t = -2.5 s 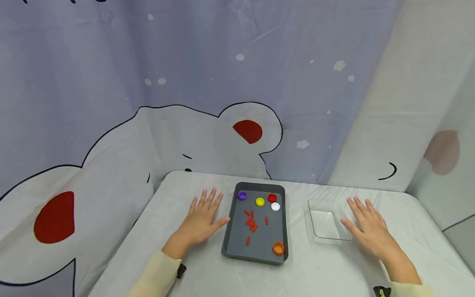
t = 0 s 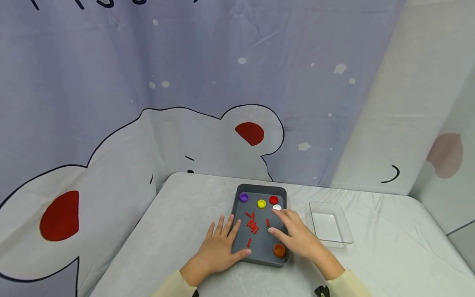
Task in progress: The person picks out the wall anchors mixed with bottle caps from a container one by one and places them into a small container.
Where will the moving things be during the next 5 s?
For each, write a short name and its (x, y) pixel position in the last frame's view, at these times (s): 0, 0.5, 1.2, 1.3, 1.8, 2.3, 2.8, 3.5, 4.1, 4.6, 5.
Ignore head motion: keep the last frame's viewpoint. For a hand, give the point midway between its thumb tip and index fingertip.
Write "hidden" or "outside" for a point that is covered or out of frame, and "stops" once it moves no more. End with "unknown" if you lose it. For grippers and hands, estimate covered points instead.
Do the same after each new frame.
red wall anchor: (249, 242) (249, 242) (249, 242) (249, 242) (249, 242) (249, 242) (254, 236) (261, 227) (289, 212) (309, 209) (321, 211)
right hand: (268, 218) (257, 225) (250, 239) (249, 240) (248, 242) (248, 242) (246, 243) (258, 228) (284, 213) (304, 210) (315, 212)

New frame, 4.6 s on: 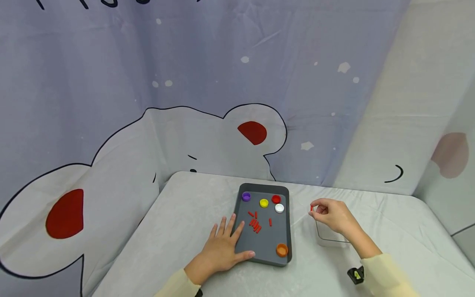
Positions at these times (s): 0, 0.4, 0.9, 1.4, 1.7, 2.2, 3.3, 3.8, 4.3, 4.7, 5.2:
red wall anchor: (312, 209) (324, 210) (321, 219) stops
red wall anchor: (270, 222) (270, 222) (270, 222) (270, 222) (270, 222) (270, 222) (270, 222) (270, 221) (270, 220) (281, 212) (306, 209)
right hand: (307, 210) (318, 212) (321, 211) (304, 212) (292, 212) (278, 212) (266, 221) (266, 221) (268, 220) (277, 213) (301, 209)

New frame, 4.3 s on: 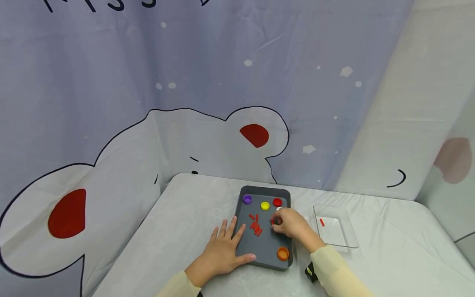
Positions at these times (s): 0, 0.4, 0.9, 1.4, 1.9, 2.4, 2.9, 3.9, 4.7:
red wall anchor: (272, 223) (282, 215) (307, 212) (322, 217) (327, 218) (321, 228) stops
right hand: (269, 223) (278, 216) (302, 212) (318, 216) (322, 218) (313, 215) (293, 213) (260, 222) (255, 233)

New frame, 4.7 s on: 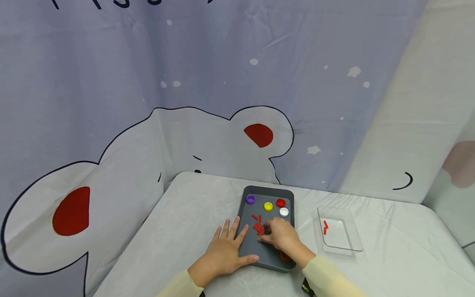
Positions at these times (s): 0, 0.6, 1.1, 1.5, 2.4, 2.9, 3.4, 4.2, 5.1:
red wall anchor: (262, 233) (262, 232) (264, 232) (266, 225) (292, 214) (318, 215) (333, 218) (332, 237) (332, 237)
right hand: (258, 233) (259, 233) (262, 232) (263, 225) (288, 216) (314, 215) (328, 218) (314, 216) (271, 218)

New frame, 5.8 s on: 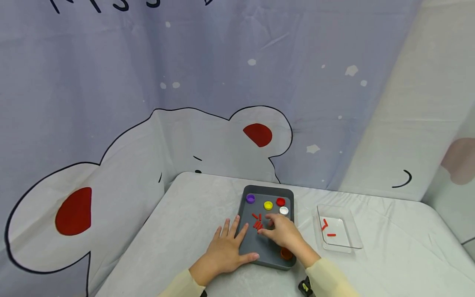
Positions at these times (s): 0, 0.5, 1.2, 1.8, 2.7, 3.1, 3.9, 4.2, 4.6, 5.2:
red wall anchor: (260, 229) (260, 229) (260, 230) (262, 228) (265, 225) (272, 217) (310, 212) (324, 213) (334, 214) (330, 228)
right hand: (259, 223) (257, 229) (257, 231) (259, 229) (262, 226) (269, 217) (307, 213) (320, 214) (330, 215) (331, 213)

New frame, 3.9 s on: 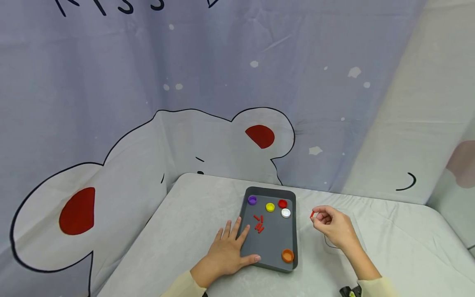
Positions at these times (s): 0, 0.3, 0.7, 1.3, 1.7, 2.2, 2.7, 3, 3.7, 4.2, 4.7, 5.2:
red wall anchor: (312, 214) (326, 215) (336, 217) (333, 231) stops
right hand: (309, 215) (323, 216) (332, 218) (333, 215) (310, 217) (281, 218) (270, 220) (264, 223) (259, 230) (258, 230) (258, 230) (261, 226)

